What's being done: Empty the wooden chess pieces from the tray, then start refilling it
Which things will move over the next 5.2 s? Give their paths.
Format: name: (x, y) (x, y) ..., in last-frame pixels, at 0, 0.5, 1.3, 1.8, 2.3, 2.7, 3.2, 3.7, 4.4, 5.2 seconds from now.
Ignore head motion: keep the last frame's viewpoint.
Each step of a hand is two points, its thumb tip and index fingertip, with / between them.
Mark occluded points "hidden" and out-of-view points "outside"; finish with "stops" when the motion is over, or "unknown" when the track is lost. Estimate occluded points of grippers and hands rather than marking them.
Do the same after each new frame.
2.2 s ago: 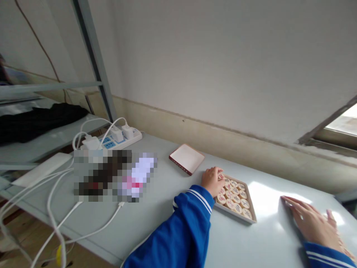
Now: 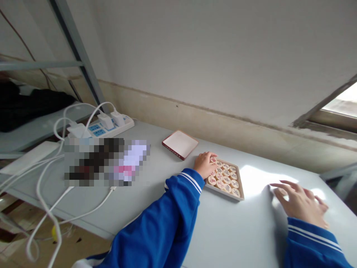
round wooden chess piece: (273, 189) (281, 191) hidden hidden hidden hidden hidden hidden hidden hidden
round wooden chess piece: (228, 188) (227, 183) (266, 185) (287, 190) (297, 191) (307, 193) hidden hidden hidden hidden
round wooden chess piece: (220, 184) (220, 184) (220, 184) (220, 184) (220, 184) (221, 184) (270, 193) (290, 197) hidden hidden
round wooden chess piece: hidden hidden hidden hidden hidden hidden hidden hidden (231, 163) (214, 166)
left hand: (216, 164)/(216, 157) (215, 164)/(216, 157) (216, 163)/(218, 157) (216, 162)/(218, 156) (216, 162)/(218, 157) (216, 162)/(218, 157) (217, 162)/(217, 156) (215, 158)/(217, 155) (210, 160)/(215, 153) (208, 160)/(215, 155)
right hand: (275, 187)/(272, 185) (225, 183)/(219, 176) (268, 189)/(268, 184) (290, 199)/(283, 193) (287, 199)/(277, 187) (226, 186)/(220, 179) (272, 195)/(267, 189) (286, 198)/(282, 191) (231, 163)/(232, 160) (217, 174)/(209, 167)

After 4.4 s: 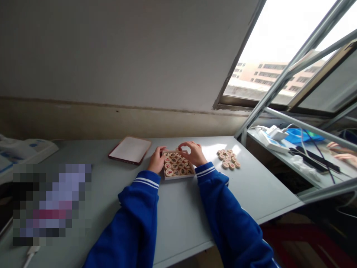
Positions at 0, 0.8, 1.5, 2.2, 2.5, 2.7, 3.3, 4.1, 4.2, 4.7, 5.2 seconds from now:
round wooden chess piece: (180, 152) (166, 160) (206, 160) hidden hidden hidden hidden hidden hidden hidden hidden
round wooden chess piece: hidden hidden hidden (167, 165) (171, 157) (183, 159) (222, 163) hidden hidden hidden hidden
round wooden chess piece: (169, 172) (169, 172) (169, 172) (169, 172) (169, 172) (169, 172) (169, 172) (170, 170) (170, 171) (214, 167) (224, 167)
right hand: (179, 152)/(180, 149) (171, 166)/(162, 163) (205, 158)/(204, 157) (174, 170)/(168, 164) (169, 168)/(167, 162) (182, 163)/(182, 159) (219, 164)/(218, 162) (169, 177)/(170, 170) (169, 177)/(170, 170) (214, 168)/(216, 166) (224, 169)/(222, 165)

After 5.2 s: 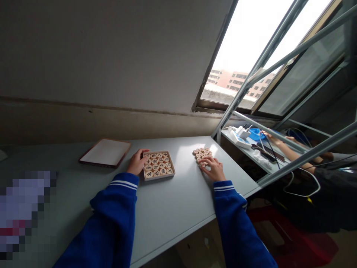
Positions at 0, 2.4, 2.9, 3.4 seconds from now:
right hand: (201, 166)/(199, 162) (178, 160)/(174, 149) unknown

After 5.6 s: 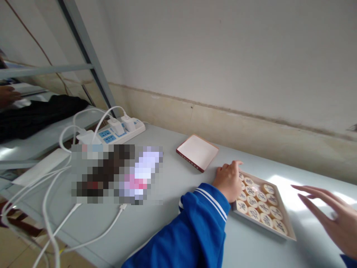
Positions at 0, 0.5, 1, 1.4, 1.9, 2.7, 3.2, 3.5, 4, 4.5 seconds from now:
round wooden chess piece: (269, 189) (271, 189) (269, 187) (272, 188) (282, 186) (342, 220) hidden hidden hidden hidden
round wooden chess piece: hidden hidden (251, 181) (251, 181) (251, 181) (251, 181) (250, 179) (263, 179) (356, 239) hidden
left hand: (237, 179)/(241, 164) (236, 177)/(243, 164) (236, 173)/(244, 165) (237, 173)/(244, 165) (238, 174)/(244, 165) (237, 174)/(245, 165) (239, 173)/(246, 164) (237, 173)/(245, 165) (237, 174)/(245, 165) (239, 169)/(243, 162)
right hand: (299, 201)/(292, 188) (273, 198)/(268, 187) (275, 194)/(271, 184) (276, 191)/(275, 186) (291, 191)/(288, 185) (346, 222)/(344, 220) (253, 183)/(247, 173) (264, 183)/(262, 176) outside/(355, 236) (269, 187)/(262, 178)

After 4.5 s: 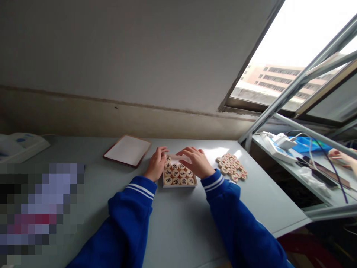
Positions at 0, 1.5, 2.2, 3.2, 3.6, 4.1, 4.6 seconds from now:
round wooden chess piece: (168, 160) (226, 179) hidden hidden hidden hidden hidden
round wooden chess piece: hidden (189, 174) (189, 174) (189, 174) (188, 173) (187, 172) (198, 161)
left hand: (164, 155)/(167, 149) (166, 159)/(170, 151) (163, 161)/(168, 152) (163, 162)/(168, 153) (159, 161)/(167, 152) stops
right hand: (181, 160)/(178, 156) (225, 176)/(226, 175) (186, 169)/(186, 164) unknown

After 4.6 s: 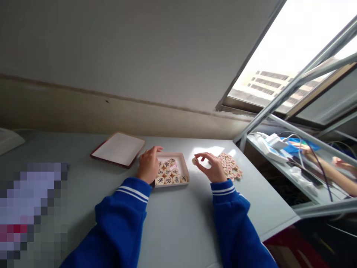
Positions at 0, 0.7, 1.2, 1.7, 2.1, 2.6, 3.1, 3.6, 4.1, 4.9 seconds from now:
round wooden chess piece: hidden (173, 161) (213, 175) hidden hidden hidden hidden hidden hidden hidden
round wooden chess piece: (182, 179) (182, 179) (182, 179) (182, 179) (188, 176) (215, 179) hidden hidden hidden hidden
right hand: (195, 162)/(195, 158) (173, 166)/(171, 159) (213, 174)/(214, 170) (181, 179)/(181, 176) (187, 178)/(189, 172) (215, 178)/(217, 175) (187, 170)/(183, 165) (166, 169)/(165, 163) (172, 166)/(172, 160) (198, 161)/(198, 156)

